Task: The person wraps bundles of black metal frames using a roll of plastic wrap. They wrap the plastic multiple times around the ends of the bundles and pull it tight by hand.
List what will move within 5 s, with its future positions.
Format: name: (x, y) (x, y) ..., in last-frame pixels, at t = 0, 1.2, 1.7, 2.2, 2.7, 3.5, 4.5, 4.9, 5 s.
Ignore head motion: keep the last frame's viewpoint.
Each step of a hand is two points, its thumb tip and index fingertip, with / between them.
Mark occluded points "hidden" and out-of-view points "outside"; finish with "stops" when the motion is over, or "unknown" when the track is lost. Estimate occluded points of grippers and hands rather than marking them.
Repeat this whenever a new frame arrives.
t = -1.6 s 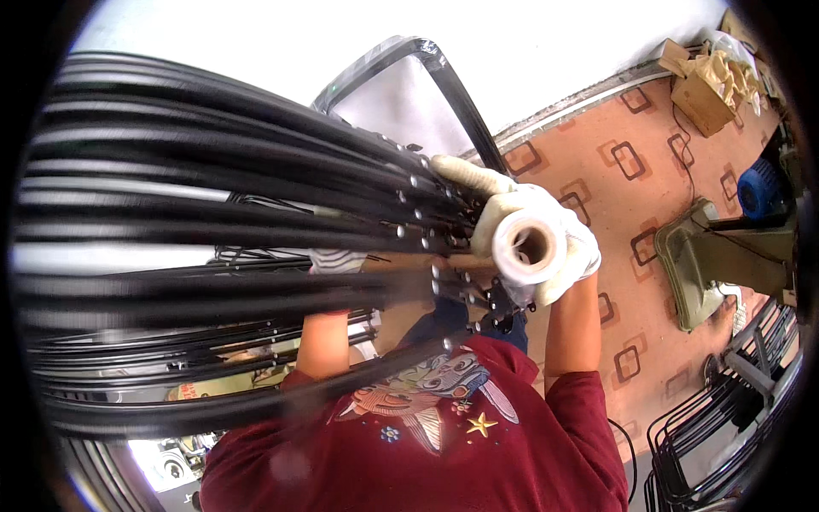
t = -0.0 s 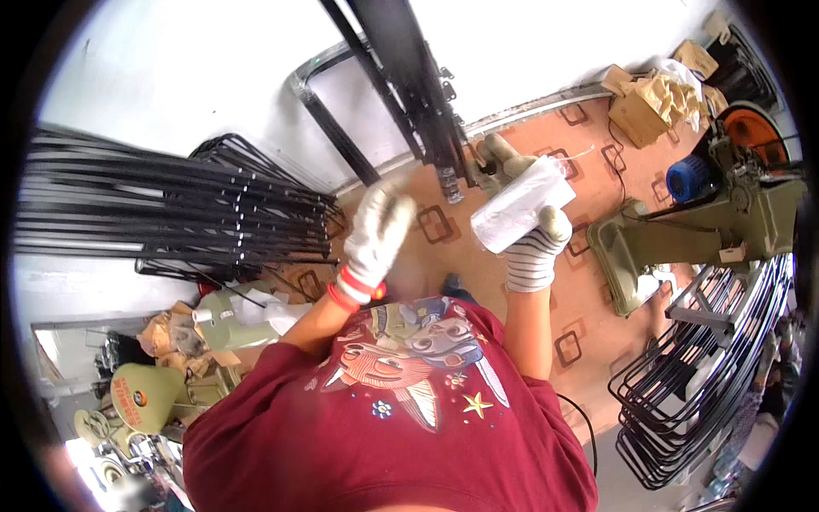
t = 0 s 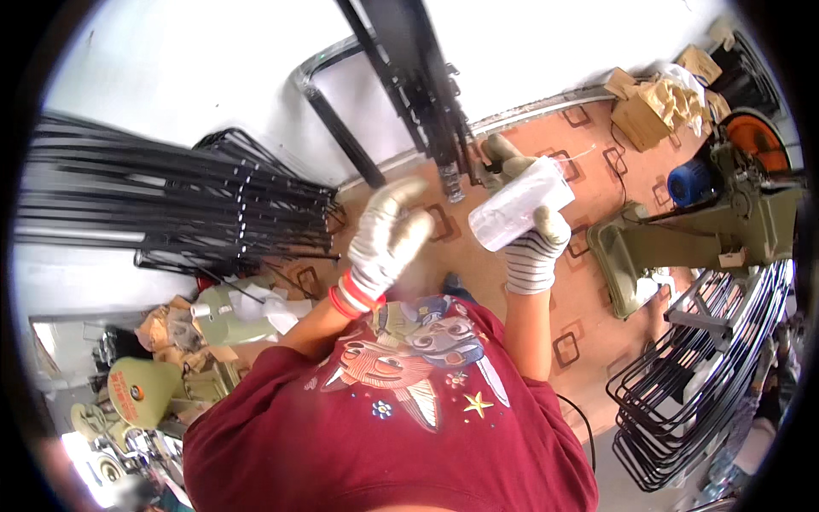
roll of clear plastic wrap: (521, 205) (310, 354) (304, 355) (320, 223) (266, 202) (210, 181) (216, 162) (225, 167) (225, 189)
bundle of black metal frames: (173, 195) (173, 195) (173, 195) (173, 195) (175, 155) (177, 200) (163, 152) (161, 149) (159, 156)
left hand: (426, 223)/(413, 186) (226, 307)/(235, 308) (198, 276)/(201, 274) (204, 170)/(203, 159) (273, 149)/(288, 146) (232, 162)/(248, 152) (206, 197)/(224, 157) (213, 198)/(237, 166) (216, 222)/(233, 184)
right hand: (546, 215)/(513, 154) (329, 371)/(303, 325) (309, 369)/(309, 313) (310, 237)/(326, 190) (247, 164)/(249, 119) (206, 174)/(205, 143) (214, 195)/(219, 168) (215, 186)/(221, 177) (217, 188)/(221, 183)

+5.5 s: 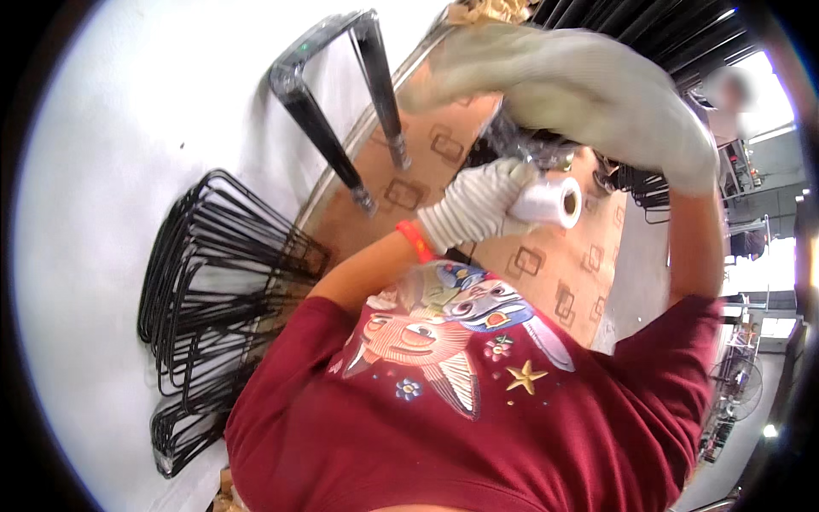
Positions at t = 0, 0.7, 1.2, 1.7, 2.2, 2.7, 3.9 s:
roll of clear plastic wrap: (548, 202) (597, 216) (581, 222) (496, 140) (414, 83) hidden (522, 216)
bundle of black metal frames: (627, 32) (627, 32) (542, 41) (566, 27) (256, 15) (457, 57) (457, 57)
left hand: (531, 229)/(530, 175) (559, 224)/(594, 188) (554, 119)/(573, 113) (557, 125)/(593, 126) (308, 104)/(311, 80) (406, 85)/(393, 69) (493, 226)/(497, 176)
right hand: (538, 117)/(504, 66) (582, 231)/(587, 188) (566, 260)/(566, 200) (487, 103)/(480, 59) (424, 114)/(402, 61) (414, 69)/(400, 63) (507, 247)/(518, 192)

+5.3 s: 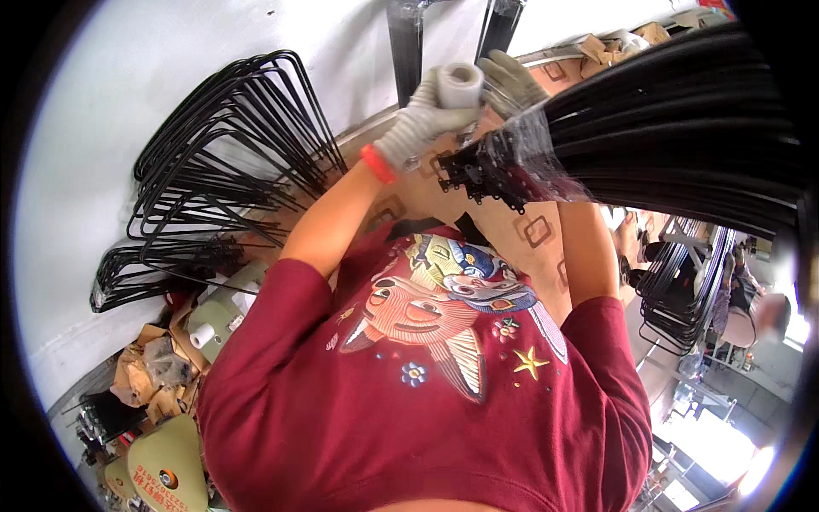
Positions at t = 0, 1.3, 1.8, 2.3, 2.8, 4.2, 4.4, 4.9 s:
roll of clear plastic wrap: (459, 90) (575, 295) (545, 226) (505, 153) hidden hidden hidden (430, 188)
bundle of black metal frames: (646, 141) (642, 199) (588, 154) stops
left hand: (477, 119)/(466, 77) (546, 164)/(560, 169) (515, 124)/(531, 130) (511, 140)/(516, 133) (479, 226)/(487, 205) (492, 129)/(486, 124) (454, 140)/(453, 140) (441, 180)/(436, 165)
right hand: (540, 162)/(543, 146) (564, 305)/(584, 271) (534, 168)/(544, 156) (548, 165)/(552, 156) (556, 218)/(553, 207) (483, 176)/(487, 156) (483, 171)/(484, 153) (512, 159)/(507, 147)

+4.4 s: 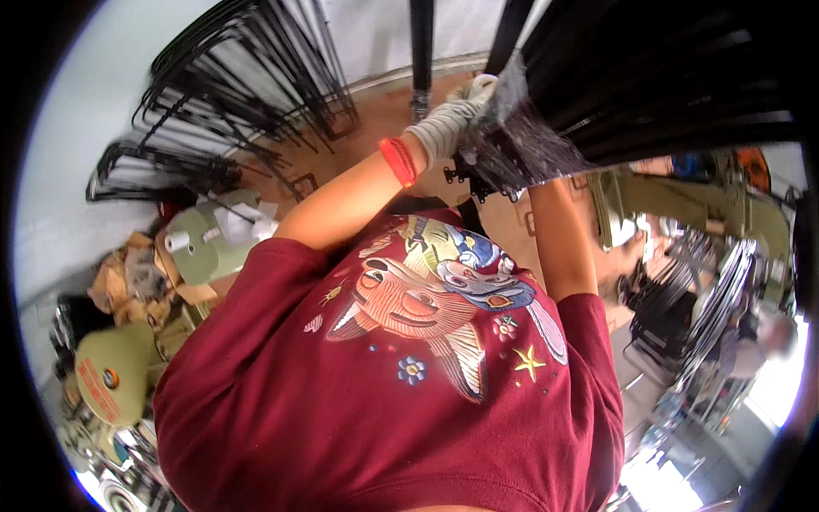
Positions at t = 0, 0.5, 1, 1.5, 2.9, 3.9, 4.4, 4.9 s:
roll of clear plastic wrap: hidden (430, 125) (498, 184) (498, 231) (432, 172) (459, 213) (506, 207) (541, 218)
bundle of black metal frames: (627, 90) (627, 90) (627, 90) (627, 90) (627, 90) (627, 90) (627, 90) (561, 112)
left hand: (469, 80)/(470, 84) (441, 116)/(444, 104) (495, 180)/(476, 129) (506, 214)/(487, 162) (433, 155)/(440, 149) (465, 218)/(468, 179) (499, 192)/(487, 156) (503, 96)/(499, 87)
right hand: (500, 127)/(506, 110) (533, 120)/(531, 108) (467, 182)/(493, 151) (476, 243)/(503, 203) (470, 132)/(465, 114) (492, 237)/(486, 214) (490, 222)/(498, 183) (539, 230)/(538, 202)

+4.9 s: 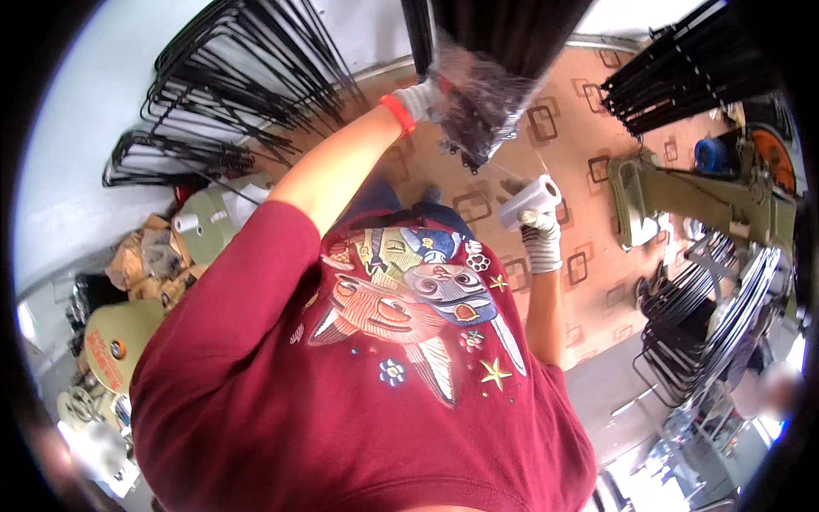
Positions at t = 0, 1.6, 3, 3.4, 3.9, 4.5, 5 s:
roll of clear plastic wrap: (530, 202) (392, 175) (527, 159) (433, 98) hidden hidden (379, 145)
bundle of black metal frames: (493, 51) outside outside outside outside outside (254, 0)
left hand: (475, 65)/(475, 58) (388, 157)/(401, 151) (442, 105)/(470, 116) (419, 118)/(430, 109) (418, 105)/(422, 107) (407, 94)/(424, 102) (353, 120)/(388, 125)
right hand: (525, 215)/(528, 185) (457, 89)/(428, 101) (503, 177)/(526, 146) (414, 114)/(414, 101) (454, 119)/(454, 119) (466, 98)/(438, 99) (472, 90)/(455, 99)

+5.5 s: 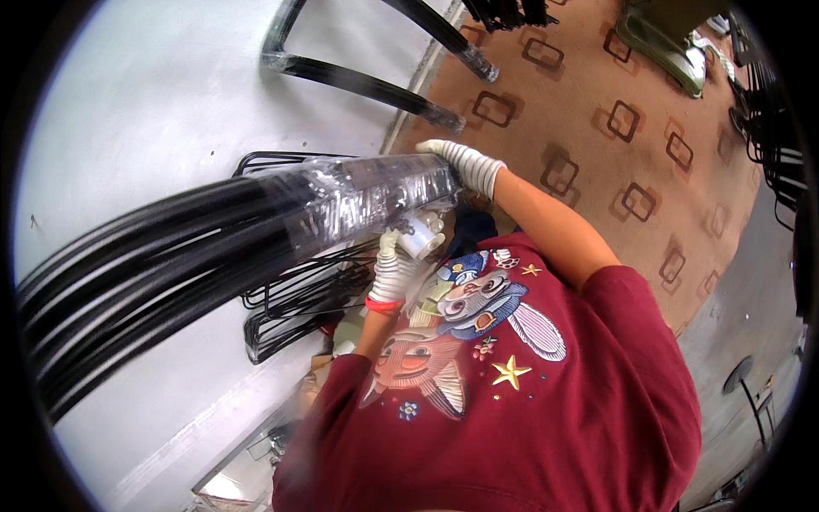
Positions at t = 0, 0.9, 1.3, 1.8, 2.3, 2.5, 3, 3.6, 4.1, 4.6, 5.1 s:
roll of clear plastic wrap: (416, 237) (416, 194) (394, 167) (386, 156) (379, 149) (380, 134) (389, 96) (439, 109) (488, 127) (459, 102) (475, 135)
bundle of black metal frames: (256, 230) (319, 123) (262, 174) (262, 174) (262, 174) (262, 174) (262, 174) (236, 133) (314, 61) (222, 118) (201, 138)
left hand: (389, 226)/(417, 213) (400, 199)/(425, 183) (373, 174)/(405, 150) (394, 144)/(417, 131) (367, 140)/(395, 141) (372, 135)/(395, 131) (417, 131)/(416, 118) (462, 145)/(405, 115) (445, 125)/(437, 108) (418, 137)/(404, 120) (461, 151)/(448, 136)
right hand: (420, 145)/(415, 159) (407, 119)/(401, 123) (381, 152)/(372, 153) (383, 150)/(367, 138) (382, 148)/(364, 136) (389, 131)/(367, 117) (395, 125)/(385, 95) (429, 86)/(420, 65) (477, 114)/(462, 83) (444, 126)/(452, 88) (457, 148)/(466, 106)

